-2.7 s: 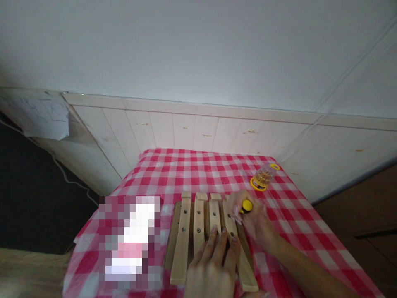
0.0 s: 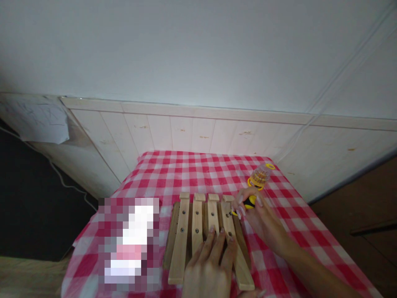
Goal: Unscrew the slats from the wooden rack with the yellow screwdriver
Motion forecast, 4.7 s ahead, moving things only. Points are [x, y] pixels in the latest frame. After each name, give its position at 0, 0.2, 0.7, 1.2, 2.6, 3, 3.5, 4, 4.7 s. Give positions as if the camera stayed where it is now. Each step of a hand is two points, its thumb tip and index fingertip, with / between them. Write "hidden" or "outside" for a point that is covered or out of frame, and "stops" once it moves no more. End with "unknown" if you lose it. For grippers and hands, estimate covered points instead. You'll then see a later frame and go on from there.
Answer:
yellow and black screwdriver: [245, 205] [255, 202] [247, 207] [247, 208] [242, 209] [239, 208] [239, 207] [238, 206] [238, 203]
left hand: [262, 297]/[234, 237] [262, 297]/[234, 238] [265, 295]/[237, 241] [268, 289]/[239, 242] [261, 277]/[240, 242] [263, 278]/[240, 242] [263, 277]/[240, 243] [263, 276]/[239, 241] [260, 277]/[240, 242]
right hand: [257, 197]/[245, 204] [270, 193]/[256, 201] [259, 198]/[246, 207] [258, 199]/[245, 208] [234, 202]/[245, 207] [235, 201]/[221, 205] [243, 198]/[234, 216] [235, 194]/[227, 203] [247, 193]/[234, 203]

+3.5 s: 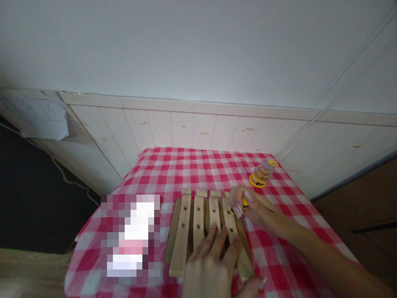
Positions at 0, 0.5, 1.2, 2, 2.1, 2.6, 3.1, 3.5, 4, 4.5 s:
right hand: [246, 195]/[236, 213] [237, 190]/[228, 200] [250, 190]/[236, 200] [252, 195]/[230, 201] [249, 204]/[232, 205] [243, 196]/[243, 193] [251, 205]/[234, 195] [245, 200]/[256, 204] [249, 189]/[247, 192] [248, 203]/[235, 198]

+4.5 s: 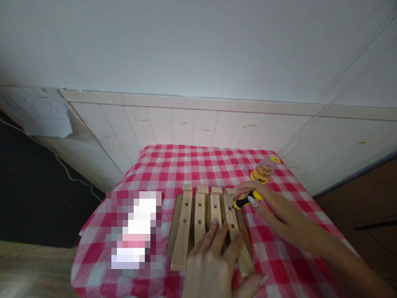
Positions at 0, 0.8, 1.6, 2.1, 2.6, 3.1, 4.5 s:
yellow and black screwdriver: [246, 200] [250, 200] [256, 202] [248, 201] [240, 199] [240, 197] [248, 187]
left hand: [266, 274]/[243, 236] [268, 277]/[242, 236] [263, 275]/[242, 236] [261, 269]/[243, 235] [256, 266]/[244, 237] [269, 274]/[237, 226] [206, 262]/[199, 224]
right hand: [250, 199]/[236, 194] [249, 194]/[250, 196] [256, 195]/[255, 197] [245, 197]/[244, 200] [237, 198]/[230, 194] [239, 194]/[231, 189] [254, 184]/[243, 180]

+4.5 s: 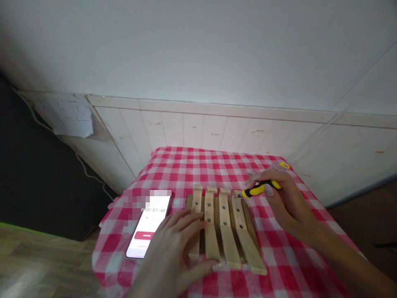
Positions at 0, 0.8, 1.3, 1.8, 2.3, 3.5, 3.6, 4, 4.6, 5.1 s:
yellow and black screwdriver: [259, 190] [229, 188] [210, 202] [209, 201] [229, 191] [215, 194] [212, 196] [214, 193] [216, 189] [212, 188]
left hand: [216, 259]/[209, 223] [220, 270]/[213, 224] [224, 270]/[213, 216] [222, 265]/[213, 219] stops
right hand: [264, 187]/[253, 182] [215, 191]/[211, 190] [221, 200]/[213, 200] [215, 200]/[212, 207] [222, 180]/[221, 186] [209, 193]/[208, 190] [208, 195]/[208, 195] [210, 191]/[207, 194] [209, 187]/[211, 186] [214, 185]/[210, 183]

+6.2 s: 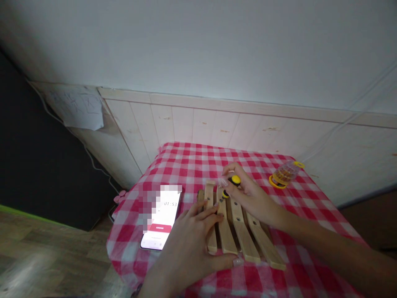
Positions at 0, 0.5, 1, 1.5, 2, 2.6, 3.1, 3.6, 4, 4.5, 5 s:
yellow and black screwdriver: [230, 187] [237, 185] [274, 196] [273, 194] [270, 196] [270, 197] [268, 196] [265, 198] [268, 195] [269, 197] [265, 195]
left hand: [237, 262]/[226, 218] [236, 262]/[227, 219] [258, 297]/[238, 224] [274, 268]/[260, 228] [268, 253]/[260, 230] [265, 251]/[261, 233] stops
right hand: [222, 179]/[223, 178] [236, 178]/[237, 179] [278, 190]/[273, 190] [276, 190]/[270, 191] [273, 193]/[264, 193] [275, 193]/[266, 195] [275, 191]/[267, 195] [267, 190]/[261, 196] [270, 188]/[261, 184] [280, 194]/[262, 191] [269, 188]/[255, 180]

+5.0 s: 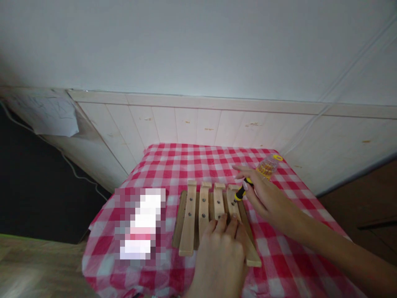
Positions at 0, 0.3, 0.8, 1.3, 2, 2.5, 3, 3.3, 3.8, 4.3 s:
right hand: [245, 183]/[232, 177] [246, 185]/[232, 177] [251, 188]/[243, 187] [243, 186]/[238, 182] [246, 183]/[230, 181] [251, 183]/[242, 180] [247, 182]/[235, 176] [241, 179]/[234, 183] [253, 189]/[241, 183] [243, 184]/[232, 182]

